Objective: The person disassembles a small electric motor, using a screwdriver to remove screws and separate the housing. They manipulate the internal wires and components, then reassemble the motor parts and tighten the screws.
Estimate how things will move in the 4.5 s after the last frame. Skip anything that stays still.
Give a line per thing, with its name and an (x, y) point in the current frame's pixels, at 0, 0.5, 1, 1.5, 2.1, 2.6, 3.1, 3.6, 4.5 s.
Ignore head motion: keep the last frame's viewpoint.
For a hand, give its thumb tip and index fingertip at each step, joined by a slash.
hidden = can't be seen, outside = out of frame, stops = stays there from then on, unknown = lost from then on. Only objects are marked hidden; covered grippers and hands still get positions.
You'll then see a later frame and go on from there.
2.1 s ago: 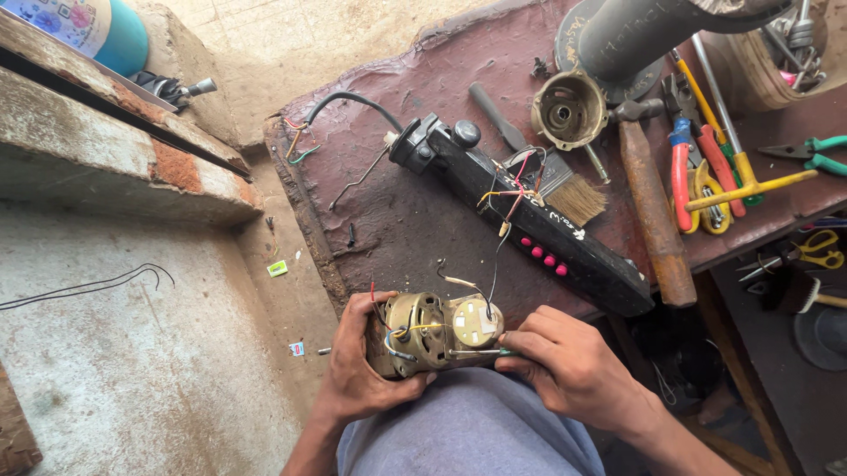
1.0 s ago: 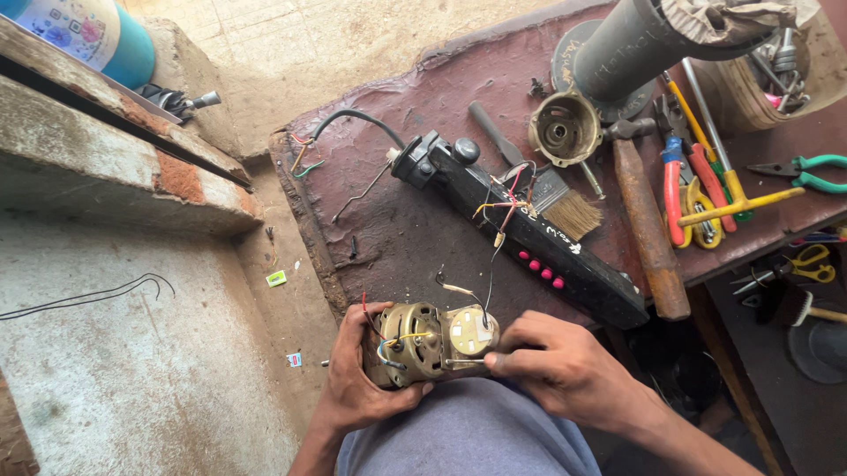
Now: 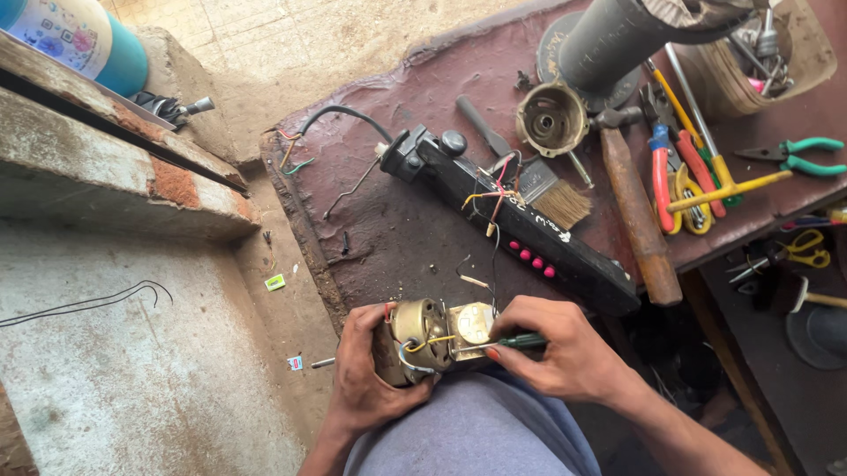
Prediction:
brass-cased electric fan motor: (412, 338) (408, 336) (402, 337) (404, 335) (413, 336) (411, 344) (419, 336) (430, 335) (427, 335)
green-handled screwdriver: (506, 342) (492, 339) (489, 337) (477, 343) (486, 335) (493, 332) (465, 382) (468, 382) (456, 360)
left hand: (432, 375)/(391, 305) (429, 371)/(388, 302) (427, 372)/(382, 302) (427, 372)/(382, 302) (435, 368)/(395, 301) (434, 375)/(392, 307) (434, 374)/(401, 298) (436, 374)/(419, 294) (434, 373)/(415, 294)
right hand: (494, 353)/(498, 337) (492, 355)/(492, 337) (487, 346)/(485, 327) (489, 357)/(493, 337) (500, 343)/(501, 331) (503, 351)/(492, 334) (464, 366)/(465, 349) (471, 373)/(468, 358) (473, 362)/(473, 348)

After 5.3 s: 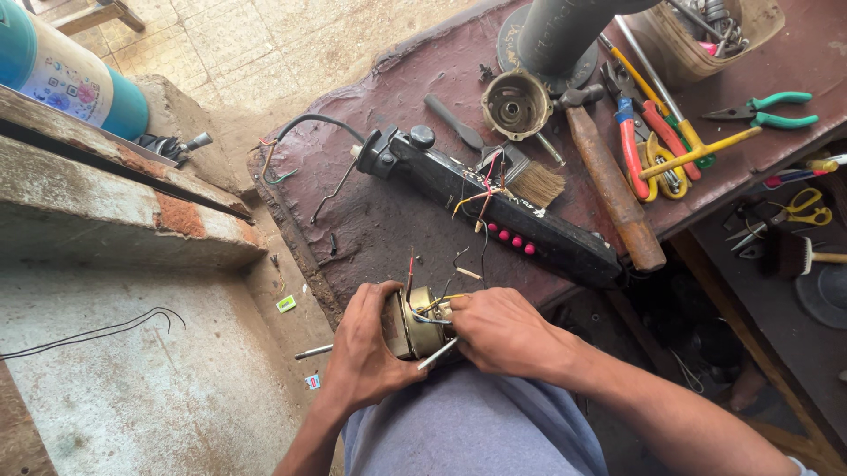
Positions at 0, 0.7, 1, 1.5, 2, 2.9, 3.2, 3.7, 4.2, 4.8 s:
brass-cased electric fan motor: (414, 324) (415, 324) (415, 322) (415, 322) (390, 324) stops
green-handled screwdriver: (443, 349) (444, 351) (445, 346) (450, 346) (453, 283) (580, 132) (570, 97) (647, 127) (484, 334) (621, 182)
small round swing motor on bracket: (449, 308) (448, 308) (449, 306) (450, 308) (475, 311) (475, 311) (475, 311) (475, 311) (476, 310) (598, 156)
left hand: (425, 359)/(398, 286) (424, 359)/(397, 285) (424, 359)/(397, 285) (422, 361)/(397, 284) (413, 359)/(370, 288) stops
right hand: (463, 345)/(468, 333) (465, 343)/(469, 332) (464, 340)/(468, 327) (467, 345)/(465, 327) (458, 274)/(446, 261) (544, 135)/(552, 125) (542, 107)/(557, 100) (602, 120)/(594, 124) (456, 344)/(482, 282) (581, 189)/(607, 121)

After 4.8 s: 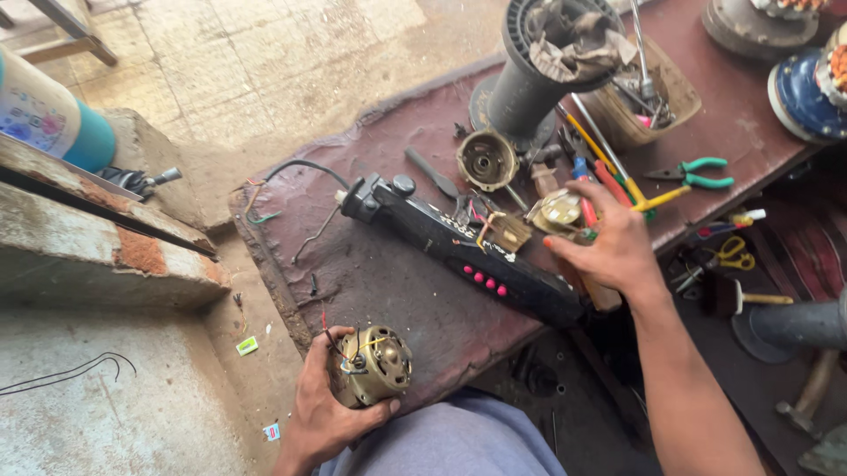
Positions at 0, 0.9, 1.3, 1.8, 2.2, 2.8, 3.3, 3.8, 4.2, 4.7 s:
brass-cased electric fan motor: (371, 366) (363, 346) (355, 345) (355, 344) (357, 348) (326, 351) (211, 385) (217, 399) (201, 414) (202, 430)
green-handled screwdriver: (582, 235) (539, 256) (548, 248) (530, 269) stops
small round swing motor on bracket: (561, 212) (549, 224) (540, 233) stops
dirty grey rag: (577, 48) (577, 48) (577, 48) (577, 48) (558, 13) (394, 351) (420, 303) (371, 268) (298, 339) (464, 201)
left hand: (393, 402)/(350, 332) (384, 381)/(348, 330) (372, 370)/(343, 328) (370, 375)/(346, 325) (371, 382)/(348, 320) (326, 385)/(324, 327) (167, 433)/(236, 361) (143, 451)/(234, 383) (123, 441)/(245, 378) outside/(228, 368)
right hand: (548, 241)/(568, 183) (531, 264)/(533, 239) (543, 252)/(544, 232) (542, 49)/outside outside (399, 378)/(425, 364) (408, 330)/(424, 307) (347, 298)/(360, 273) (339, 350)/(324, 323) (454, 361)/(524, 270)

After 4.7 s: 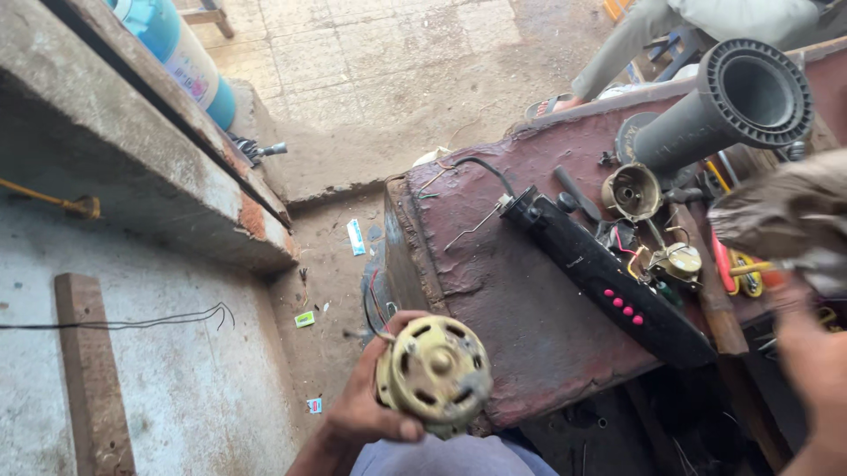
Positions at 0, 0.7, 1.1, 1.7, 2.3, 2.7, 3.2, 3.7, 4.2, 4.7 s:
brass-cased electric fan motor: (434, 374) (465, 404) (473, 413) (476, 418) (481, 435) (480, 450) (488, 441) (486, 436) (492, 438) (493, 438)
dirty grey rag: (783, 212) (763, 190) stops
left hand: (414, 433)/(436, 322) (455, 464)/(466, 348) outside/(470, 359) outside/(462, 372) outside/(469, 376) outside/(453, 381) outside/(470, 374) outside/(462, 369) outside/(476, 380) outside/(474, 380)
right hand: (752, 357)/outside outside/(496, 341) outside/(479, 355) outside/(480, 378) outside/(478, 382) outside/(482, 394) outside/(482, 388) outside/(476, 383) (527, 459)/(512, 423) (528, 445)/(520, 416)

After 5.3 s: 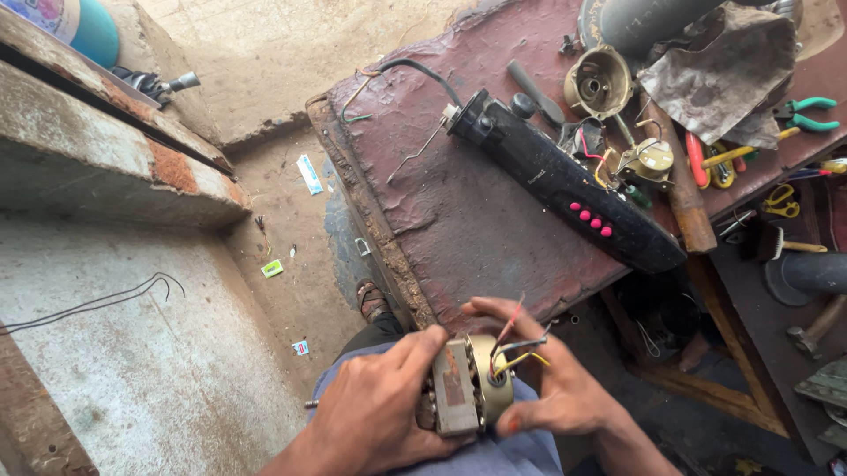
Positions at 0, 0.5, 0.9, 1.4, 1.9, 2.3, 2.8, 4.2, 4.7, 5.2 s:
brass-cased electric fan motor: (467, 385) (468, 380) (465, 381) (461, 380) (464, 369) (456, 375) (460, 375) (462, 354) (459, 348) (453, 338)
left hand: (459, 440)/(437, 327) (448, 432)/(445, 321) (446, 436)/(446, 326) (442, 433)/(437, 321) (452, 426)/(431, 311) (439, 430)/(419, 321) (443, 430)/(423, 324) (457, 412)/(440, 319) (457, 405)/(434, 324) (455, 343)/(443, 322)
right hand: (504, 426)/(483, 325) (475, 430)/(458, 327) (471, 436)/(459, 327) (469, 436)/(456, 327) (483, 421)/(445, 326) (468, 428)/(453, 330) (476, 427)/(449, 331) (477, 406)/(441, 318) (474, 405)/(437, 325) (486, 397)/(461, 280)

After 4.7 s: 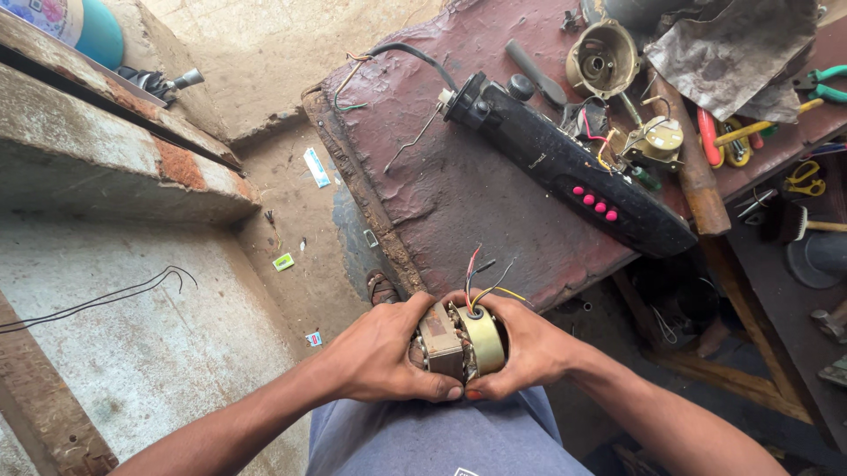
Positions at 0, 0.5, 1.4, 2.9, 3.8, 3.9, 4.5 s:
brass-cased electric fan motor: (458, 340) (451, 330) (461, 311) (444, 303) stops
left hand: (454, 395)/(434, 317) (451, 335)/(444, 315) (434, 282)/(469, 314) (416, 277)/(466, 315) (417, 277)/(459, 318) (414, 275)/(458, 318) (423, 281)/(452, 320)
right hand: (474, 396)/(436, 317) (484, 387)/(460, 273) (495, 336)/(509, 279) (475, 294)/(484, 290) (495, 318)/(488, 298) (507, 316)/(499, 297) (488, 318)/(469, 289)

